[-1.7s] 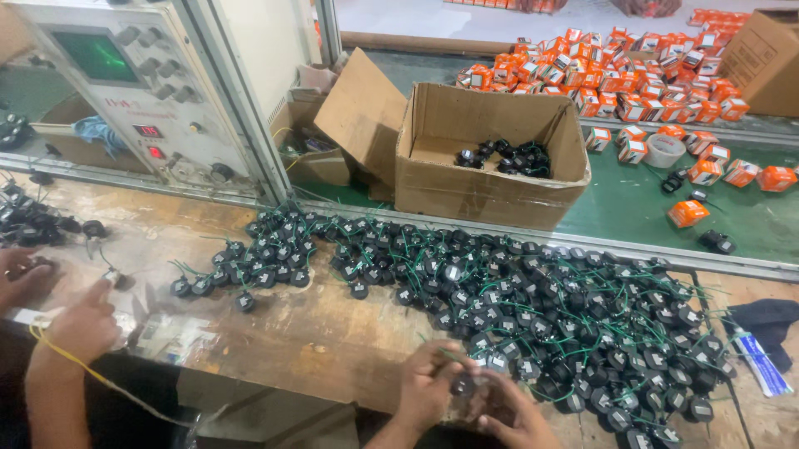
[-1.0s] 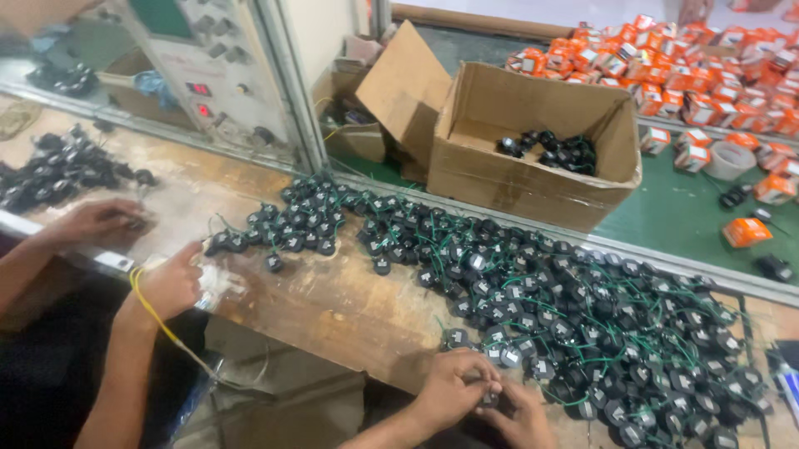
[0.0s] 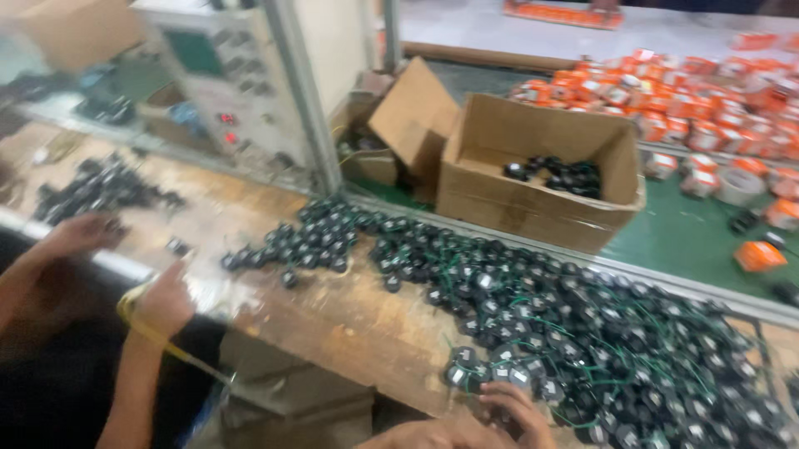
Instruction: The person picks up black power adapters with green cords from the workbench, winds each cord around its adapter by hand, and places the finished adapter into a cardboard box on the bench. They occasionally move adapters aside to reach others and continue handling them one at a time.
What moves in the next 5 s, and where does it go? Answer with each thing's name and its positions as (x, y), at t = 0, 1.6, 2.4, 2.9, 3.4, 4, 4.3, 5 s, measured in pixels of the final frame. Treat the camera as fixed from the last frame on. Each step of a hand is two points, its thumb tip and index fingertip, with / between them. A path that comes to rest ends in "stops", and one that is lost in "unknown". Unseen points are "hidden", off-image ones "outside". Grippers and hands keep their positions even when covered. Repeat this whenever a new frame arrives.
left hand: (223, 297)/(227, 290) (396, 352)/(395, 332) (443, 387)/(458, 360) (423, 282)/(379, 243) (337, 281)/(335, 245) (377, 272)/(350, 228) (403, 254)/(377, 219) (392, 291)/(395, 256)
right hand: (491, 422)/(486, 400) (492, 424)/(491, 405) (488, 431)/(484, 415) stops

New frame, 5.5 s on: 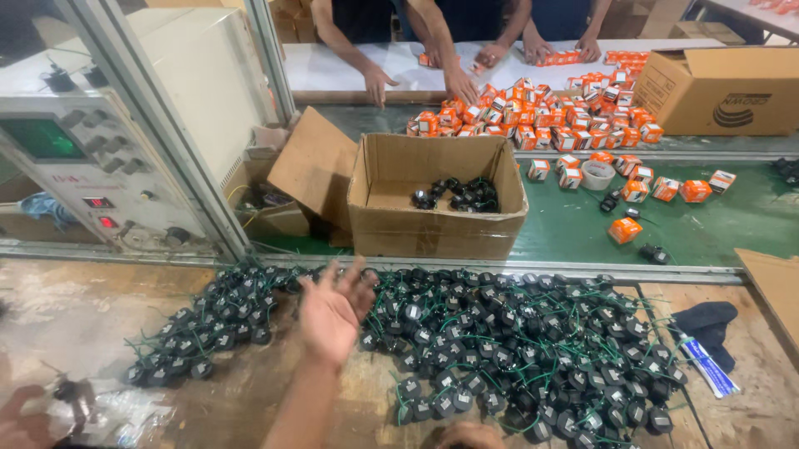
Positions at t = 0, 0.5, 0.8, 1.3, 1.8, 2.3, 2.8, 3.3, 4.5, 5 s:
black adapter with green cord: hidden hidden hidden (472, 435) (457, 445) (458, 442) (460, 440) (461, 437) hidden hidden
black adapter with green cord: hidden hidden hidden hidden hidden hidden hidden (451, 406) outside (454, 445)
left hand: (302, 285)/(335, 266) (370, 381)/(406, 374) (363, 380)/(397, 373) (261, 338)/(267, 320) (329, 320)/(306, 311) (391, 372)/(384, 362) (394, 389)/(392, 373) (437, 403)/(439, 397) (361, 404)/(348, 387) (375, 413)/(361, 399)
right hand: outside/(442, 448) outside outside/(436, 447) (453, 445)/(445, 425) outside/(436, 434) outside outside outside/(454, 405) outside outside/(434, 426)

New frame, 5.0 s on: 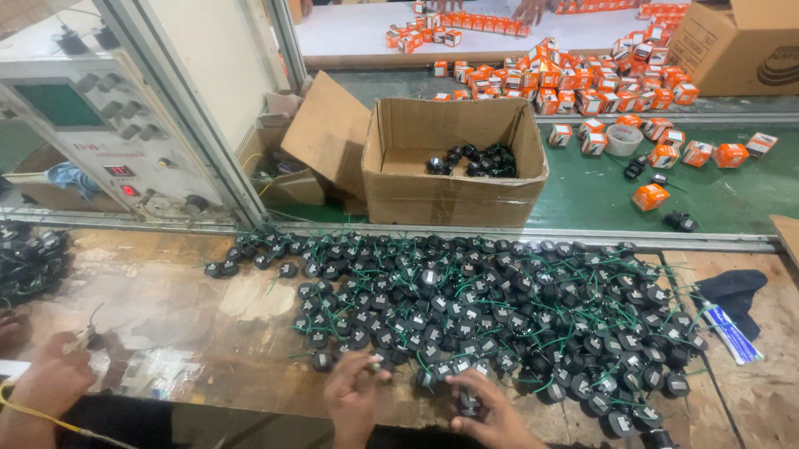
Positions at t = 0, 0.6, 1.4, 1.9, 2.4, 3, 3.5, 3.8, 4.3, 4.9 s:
black adapter with green cord: (376, 365) (453, 411) (439, 383) (502, 156) hidden hidden hidden hidden hidden hidden
black adapter with green cord: (321, 362) (321, 362) (321, 362) (324, 359) (314, 363) (462, 412) (456, 416) (480, 401) (463, 426) hidden
black adapter with green cord: hidden hidden hidden hidden hidden (318, 338) (318, 338) (318, 338) (320, 338) (452, 389)
left hand: (391, 371)/(378, 357) (454, 412)/(443, 403) (428, 386)/(423, 374) (332, 374)/(311, 356) (316, 372)/(315, 362) (453, 389)/(457, 380) (465, 408)/(447, 395) (381, 370)/(369, 358) (329, 348)/(329, 335) (445, 363)/(447, 357)
right hand: (453, 425)/(449, 384) (447, 436)/(448, 410) (430, 401)/(426, 373) (497, 145)/(504, 125) (459, 409)/(443, 381) (465, 431)/(455, 391) (453, 428)/(457, 398) (458, 411)/(473, 381) (447, 434)/(443, 420) (447, 420)/(454, 368)

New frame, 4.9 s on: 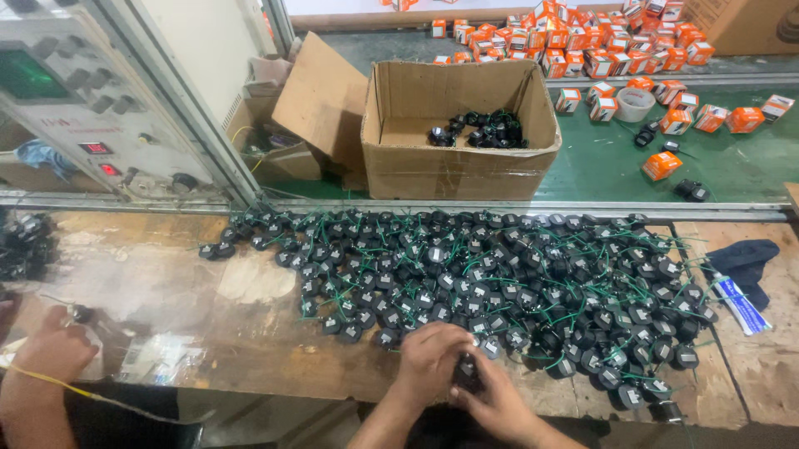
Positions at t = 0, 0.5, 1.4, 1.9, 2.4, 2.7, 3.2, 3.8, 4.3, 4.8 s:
black adapter with green cord: (466, 368) (480, 390) (486, 380) (482, 401) hidden hidden hidden hidden hidden hidden
black adapter with green cord: (332, 324) (332, 324) (332, 324) (329, 334) (477, 378) (484, 395) (473, 395) (512, 123) hidden hidden
black adapter with green cord: hidden (354, 333) (354, 333) (354, 333) (354, 333) (354, 333) (354, 333) (356, 335) (343, 345) (449, 383)
left hand: (459, 343)/(461, 338) (483, 386)/(458, 374) (320, 333)/(299, 325) (323, 335)/(311, 320) (476, 373)/(458, 321) (468, 378)/(471, 352) (482, 401)/(472, 377) (357, 347)/(350, 328) (354, 344)/(332, 321) (435, 368)/(430, 360)
right hand: (458, 395)/(464, 345) (467, 401)/(469, 376) (467, 405)/(463, 359) (465, 409)/(457, 408) (463, 398)/(470, 353) (474, 415)/(475, 374) (467, 416)/(461, 393) (504, 127)/(513, 104) (488, 291)/(476, 277) (470, 415)/(458, 364)

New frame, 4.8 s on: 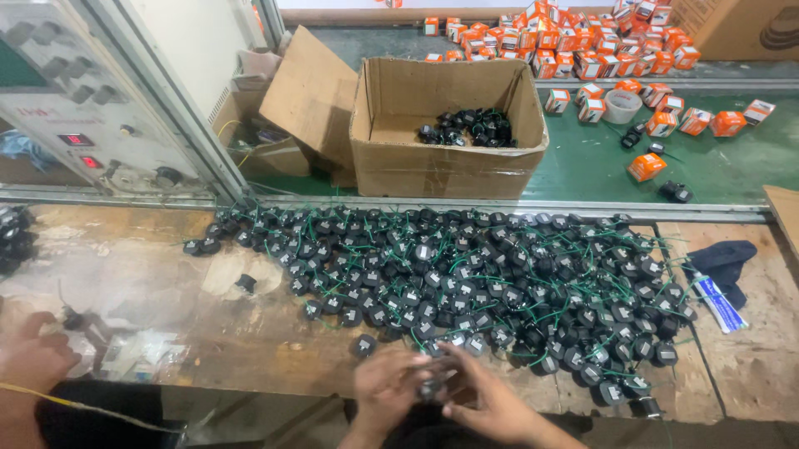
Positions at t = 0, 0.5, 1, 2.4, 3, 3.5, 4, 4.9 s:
black adapter with green cord: (431, 380) (452, 401) (461, 385) hidden hidden hidden hidden hidden
black adapter with green cord: (363, 345) (363, 345) (360, 343) (452, 394) (459, 382) (458, 378) hidden hidden
black adapter with green cord: hidden hidden (313, 310) (313, 310) (313, 313) (358, 356) (463, 377) (451, 375)
left hand: (418, 366)/(413, 358) (462, 395)/(441, 386) (369, 358)/(365, 337) (448, 385)/(428, 377) (332, 333)/(322, 317) (345, 348)/(356, 342) (462, 386)/(448, 374) (439, 375)/(425, 364)
right hand: (453, 412)/(442, 362) (450, 414)/(449, 391) (450, 400)/(442, 372) (443, 410)/(447, 385) (447, 405)/(435, 396) (446, 406)/(437, 363) (456, 399)/(452, 374) (445, 396)/(440, 373)

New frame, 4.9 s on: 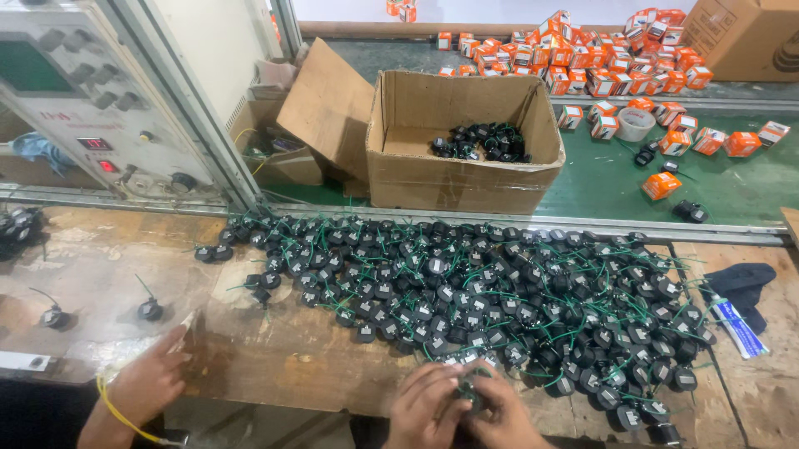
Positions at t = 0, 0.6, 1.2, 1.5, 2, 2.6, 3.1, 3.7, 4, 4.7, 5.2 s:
black adapter with green cord: (468, 394) (503, 139) hidden hidden hidden hidden hidden hidden hidden hidden hidden
black adapter with green cord: (365, 333) (357, 338) (350, 342) (350, 339) (467, 393) (480, 408) (478, 414) hidden hidden hidden hidden
black adapter with green cord: hidden hidden (373, 337) (373, 337) (373, 337) (373, 337) (367, 343) (479, 394) (473, 403) (481, 406) hidden
left hand: (456, 394)/(441, 383) (351, 332)/(337, 316) (357, 339)/(348, 329) (355, 348)/(343, 333) (458, 387)/(459, 377) (356, 345)/(349, 332) (369, 339)/(359, 327) (474, 391)/(470, 383) (469, 393)/(455, 391) (390, 352)/(377, 337) (432, 326)/(389, 271)
right hand: (460, 416)/(456, 392) (489, 133)/(495, 122) (486, 406)/(480, 396) (479, 416)/(472, 373) (467, 407)/(461, 378) (472, 422)/(463, 391) (464, 419)/(451, 398) (469, 408)/(469, 381) (464, 406)/(462, 385) (466, 416)/(457, 406) (464, 415)/(458, 410)

